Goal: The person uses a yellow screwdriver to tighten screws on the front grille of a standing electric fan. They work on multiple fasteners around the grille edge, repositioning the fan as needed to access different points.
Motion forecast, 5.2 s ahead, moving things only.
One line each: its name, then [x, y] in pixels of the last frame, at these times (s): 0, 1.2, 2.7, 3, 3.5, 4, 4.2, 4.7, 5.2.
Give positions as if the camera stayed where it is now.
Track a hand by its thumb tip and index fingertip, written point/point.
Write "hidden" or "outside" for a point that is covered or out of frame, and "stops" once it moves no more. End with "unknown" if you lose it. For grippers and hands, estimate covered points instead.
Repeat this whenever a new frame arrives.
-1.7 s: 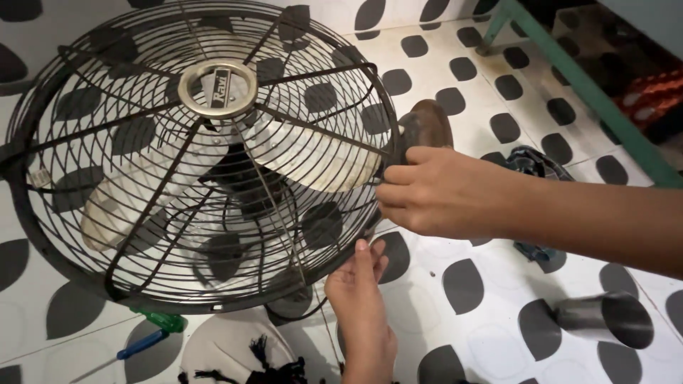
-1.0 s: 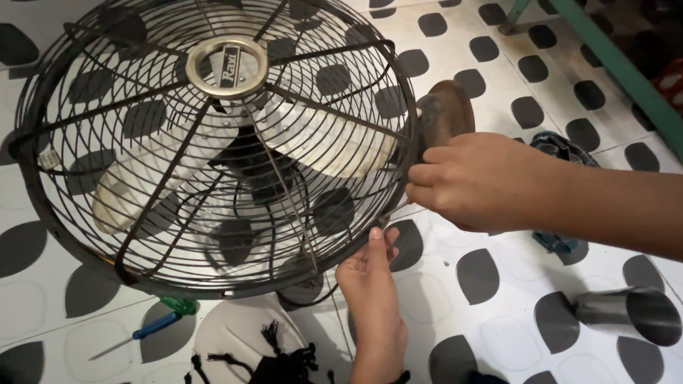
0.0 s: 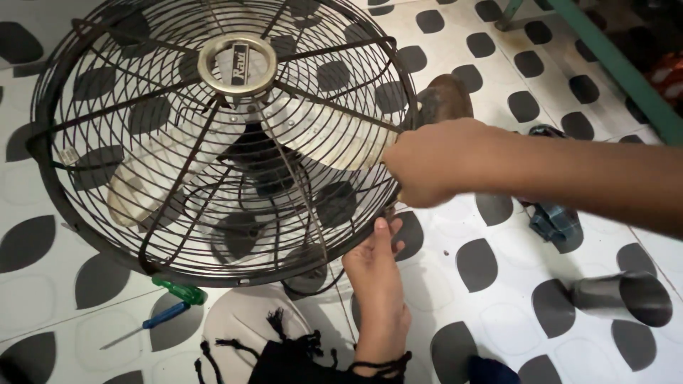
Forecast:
yellow-handled screwdriver: hidden hidden [443, 174] [445, 202] [439, 199] [429, 197] [425, 199] [425, 196] [421, 192]
right hand: [414, 194]/[425, 191] [418, 203]/[410, 189] [429, 207]/[434, 196] [441, 212]/[444, 208] [438, 204]/[445, 205] [429, 198]/[439, 205] [425, 199]/[444, 209] [420, 195]/[442, 210] [409, 193]/[442, 204]

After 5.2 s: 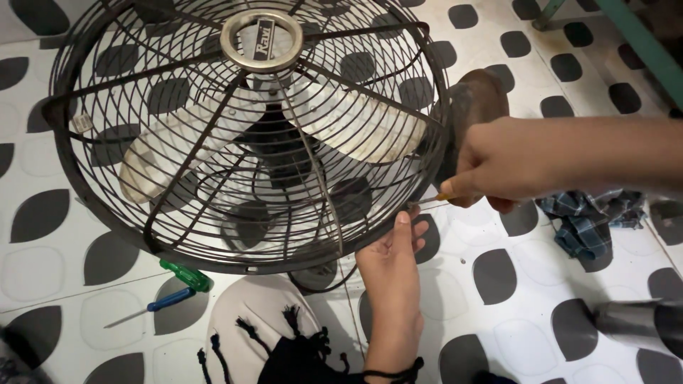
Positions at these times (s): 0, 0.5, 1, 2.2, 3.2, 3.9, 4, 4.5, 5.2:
yellow-handled screwdriver: [455, 193] [453, 187] [460, 187] hidden hidden hidden hidden [477, 174] [485, 172]
right hand: [442, 193]/[476, 208] [447, 188]/[477, 192] [457, 202]/[475, 193] [453, 193]/[455, 196] [474, 190]/[464, 188] [485, 196]/[484, 188] [480, 199]/[479, 191] [458, 200]/[458, 198] [456, 211]/[452, 208]

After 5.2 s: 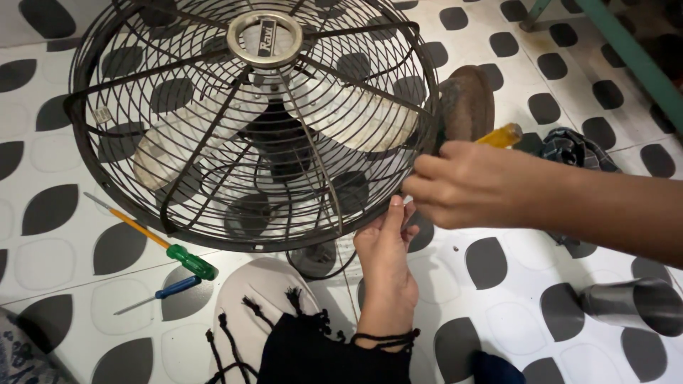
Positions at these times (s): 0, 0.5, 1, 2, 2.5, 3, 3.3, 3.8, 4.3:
yellow-handled screwdriver: [465, 156] [455, 174] [459, 186] [448, 176] [444, 180] [443, 179] [442, 179] [442, 175] hidden
right hand: [441, 192]/[437, 189] [459, 190]/[440, 185] [463, 188]/[463, 188] [444, 184]/[447, 182] [437, 190]/[442, 183] [443, 187]/[447, 184] [439, 191]/[444, 183] [457, 188]/[454, 185] [454, 169]/[455, 163]

